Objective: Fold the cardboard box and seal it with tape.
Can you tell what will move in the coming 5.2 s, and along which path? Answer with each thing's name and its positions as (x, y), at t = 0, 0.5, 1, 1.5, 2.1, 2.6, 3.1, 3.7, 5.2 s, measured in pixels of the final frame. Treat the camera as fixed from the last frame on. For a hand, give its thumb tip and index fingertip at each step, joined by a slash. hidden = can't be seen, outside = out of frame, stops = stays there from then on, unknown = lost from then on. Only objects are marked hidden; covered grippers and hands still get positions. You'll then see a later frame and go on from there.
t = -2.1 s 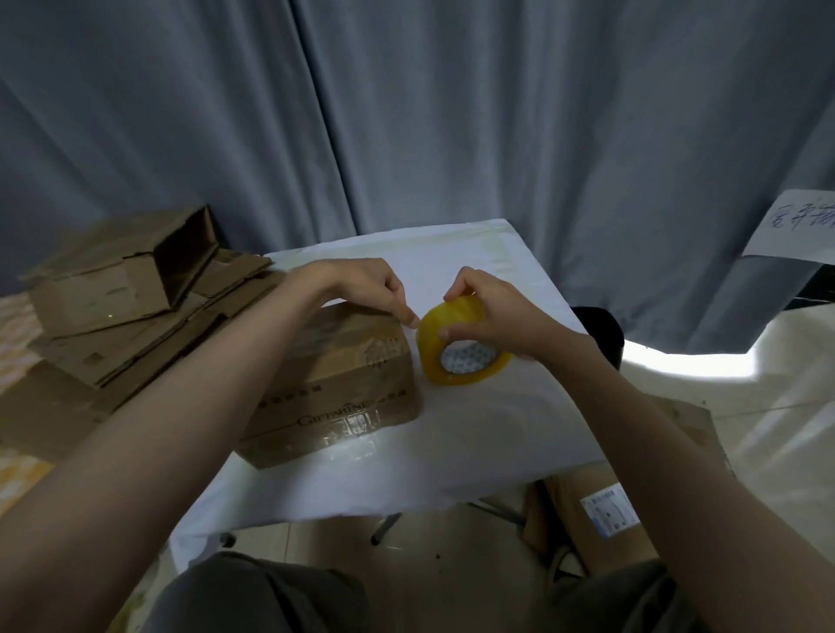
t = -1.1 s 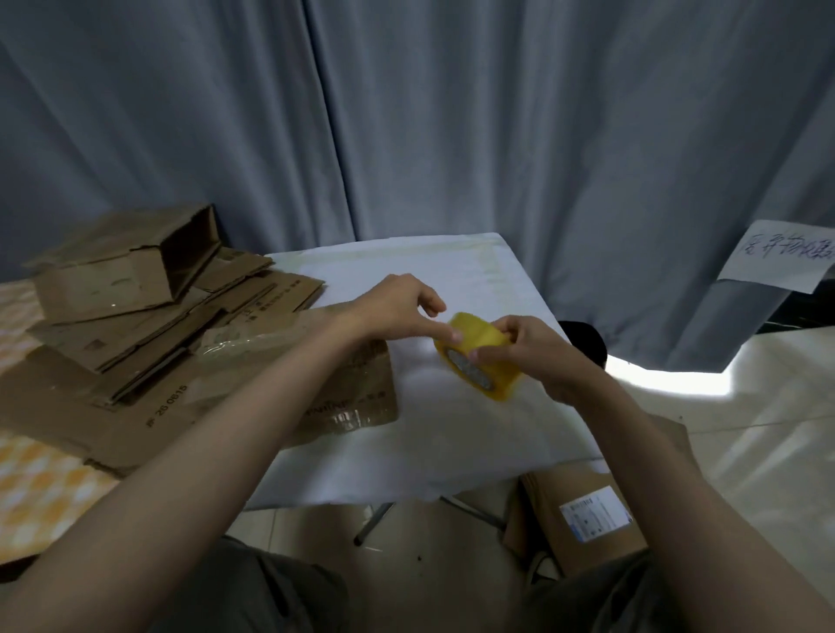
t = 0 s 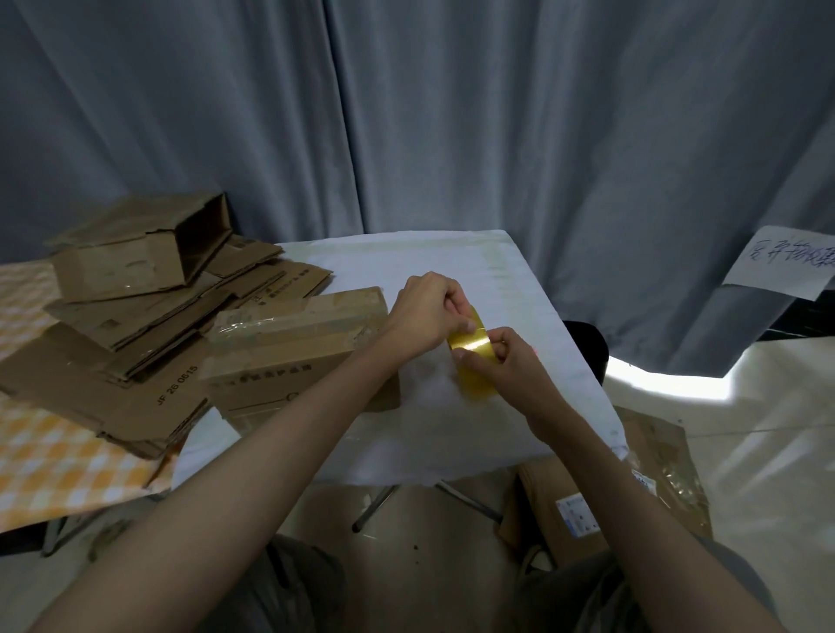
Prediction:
yellow tape roll: (472, 352) (481, 363) (441, 415) (420, 401) (434, 393) (436, 373) (425, 371) (425, 386) (426, 390)
taped cardboard box with printed logo: (299, 359) (299, 359) (299, 359) (299, 359) (299, 359) (304, 347) (313, 335) stops
small pink cutter: (518, 352) (518, 352) (518, 352) (518, 352) (518, 352) (518, 352) (518, 352) (518, 352) (406, 328)
left hand: (471, 326)/(467, 319) (455, 280)/(446, 269) (393, 276)/(386, 267) (387, 283)/(382, 277) (386, 279)/(369, 255) (393, 293)/(386, 297) (400, 290)/(393, 260) (406, 299)/(399, 274) (418, 371)/(393, 284)
right hand: (455, 352)/(474, 344) (469, 324)/(489, 352) (421, 372)/(432, 394) (402, 352)/(405, 383) (417, 349)/(414, 372) (423, 339)/(419, 354) (417, 335)/(410, 351) (472, 323)/(449, 352) (410, 334)/(404, 325)

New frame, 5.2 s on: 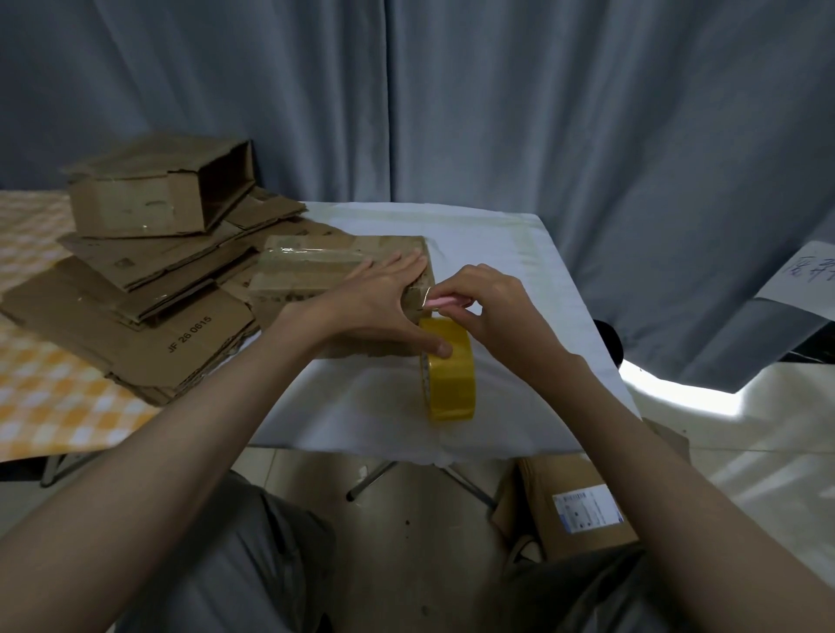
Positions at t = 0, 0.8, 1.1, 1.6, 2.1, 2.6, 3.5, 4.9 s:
yellow tape roll: (447, 369) (449, 371) (454, 378) (480, 340) (477, 357) stops
small pink cutter: (442, 301) (520, 331) (551, 343) stops
left hand: (446, 349)/(424, 255) (448, 353)/(423, 252) (454, 328)/(423, 256) (439, 299)/(421, 267) (498, 345)/(491, 299) (514, 341)/(498, 318) (497, 331)/(491, 321) (489, 332)/(483, 324)
right hand: (440, 309)/(434, 299) (508, 324)/(507, 323) (448, 327)/(462, 320) (486, 332)/(499, 303) (481, 357)/(502, 320) (482, 374)/(504, 326) (481, 366)/(501, 324) (475, 368)/(496, 324)

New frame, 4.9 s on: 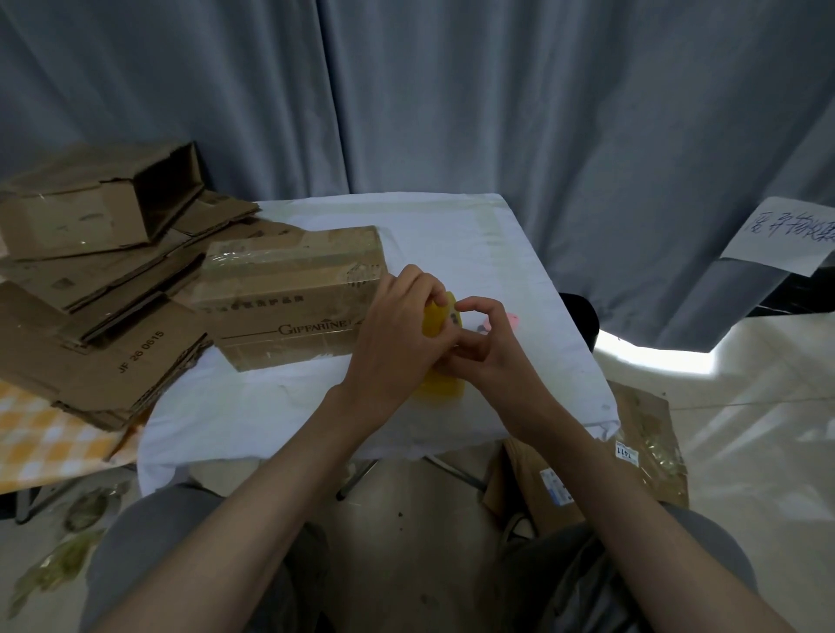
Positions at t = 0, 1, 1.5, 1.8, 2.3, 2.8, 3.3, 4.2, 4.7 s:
yellow tape roll: (441, 348) (438, 347) (432, 348) (427, 352) (419, 357) (428, 351) (429, 353) (433, 358) (431, 351)
left hand: (446, 318)/(438, 310) (439, 318)/(431, 310) (441, 311)/(429, 304) (423, 309)/(424, 312) (401, 318)/(402, 317) (401, 321)/(398, 318) (423, 313)/(431, 308) (426, 320)/(423, 317) (432, 317)/(431, 306)
right hand: (435, 356)/(454, 309) (433, 359)/(448, 311) (436, 352)/(447, 312) (437, 369)/(446, 320) (431, 375)/(429, 322) (441, 374)/(442, 323) (441, 374)/(448, 321) (445, 379)/(446, 325) (445, 368)/(446, 319)

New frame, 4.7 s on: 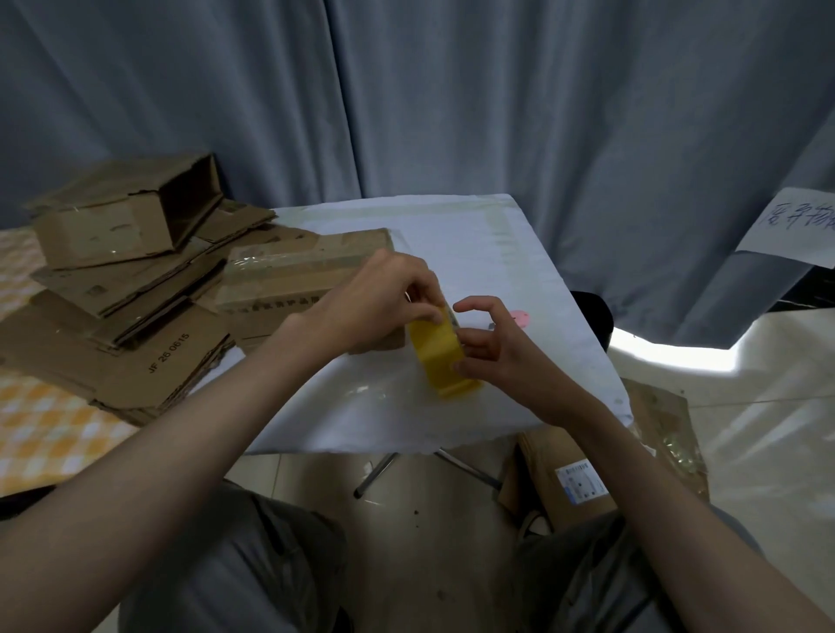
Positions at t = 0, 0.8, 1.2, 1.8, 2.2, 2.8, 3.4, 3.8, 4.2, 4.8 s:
yellow tape roll: (442, 347) (457, 337) (466, 337) (463, 366) (442, 365) (339, 372) (369, 328) (364, 357) (326, 379) (342, 378)
left hand: (442, 315)/(441, 304) (426, 284)/(428, 294) (435, 282)/(440, 292) (409, 290)/(408, 273) (424, 323)/(423, 315) (293, 256)/(291, 256) (285, 231)/(284, 238) (283, 234)/(280, 243) (245, 237)/(238, 239) (253, 246)/(250, 248)
right hand: (456, 364)/(456, 316) (467, 318)/(464, 296) (466, 313)/(457, 296) (477, 335)/(467, 328) (455, 332)/(441, 321) (319, 341)/(329, 338) (349, 295)/(359, 303) (347, 311)/(352, 323) (287, 315)/(297, 359) (312, 317)/(324, 340)

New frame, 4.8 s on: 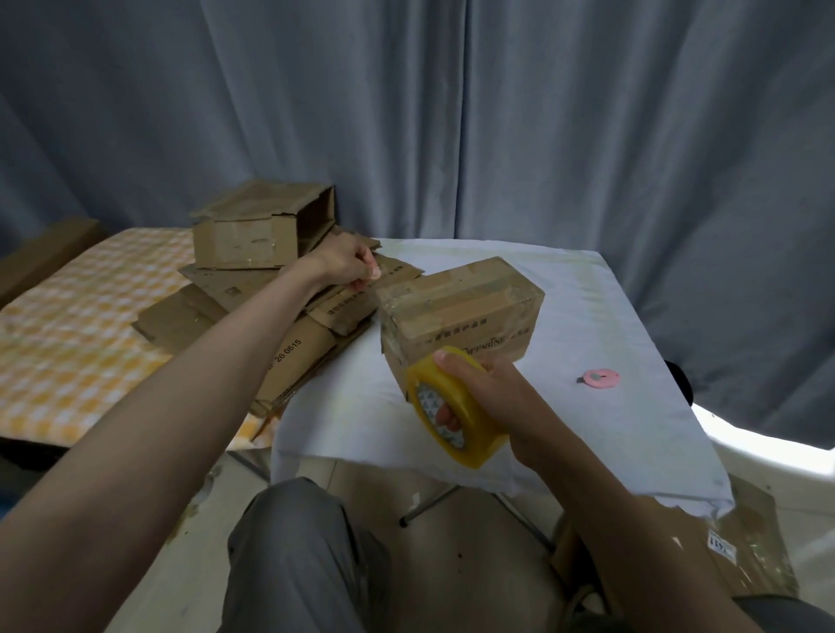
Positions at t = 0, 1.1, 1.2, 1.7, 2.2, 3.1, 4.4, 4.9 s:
yellow tape roll: (455, 407) (430, 388) (428, 392) (434, 394) stops
small pink cutter: (600, 378) (600, 378) (600, 378) (590, 379) (492, 321) (428, 322) (507, 393) hidden
left hand: (376, 273)/(374, 275) (432, 326)/(408, 274) (433, 340)/(408, 274) (444, 346)/(417, 280) (446, 356)/(417, 283) stops
right hand: (440, 347)/(440, 368) (421, 371)/(415, 373) (422, 378)/(414, 380) (608, 388)/(599, 380) (488, 323)/(484, 315) (429, 323)/(419, 321) (507, 391)/(510, 388) (426, 337)/(424, 339)

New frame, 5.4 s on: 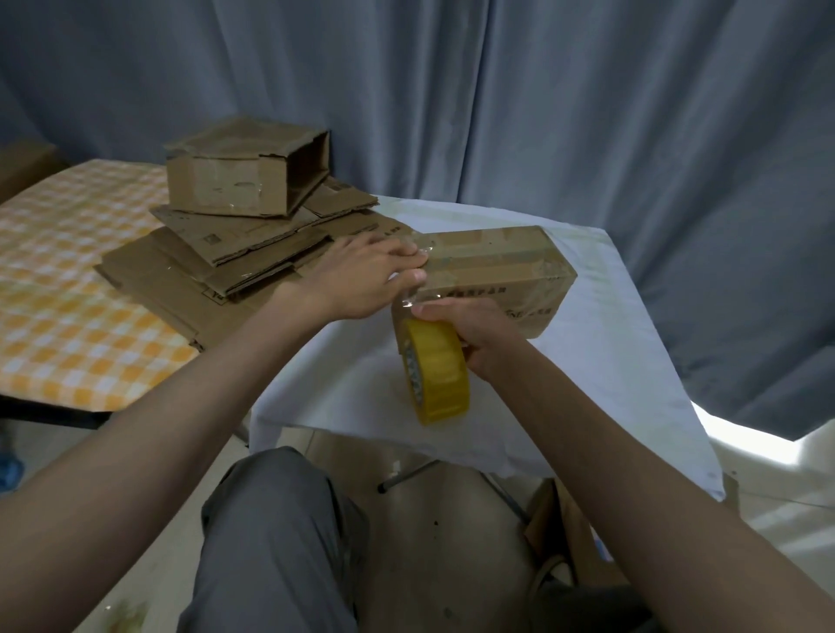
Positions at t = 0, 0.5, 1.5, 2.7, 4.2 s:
yellow tape roll: (434, 369) (462, 388) (500, 390) (613, 379) (647, 383)
left hand: (426, 272)/(428, 251) (411, 278)/(414, 246) (502, 339)/(497, 335) (572, 329)/(544, 325) (564, 308)/(561, 268)
right hand: (410, 315)/(414, 311) (435, 325)/(443, 326) (510, 343)/(501, 332) (602, 369)/(618, 351) (584, 280)/(578, 282)

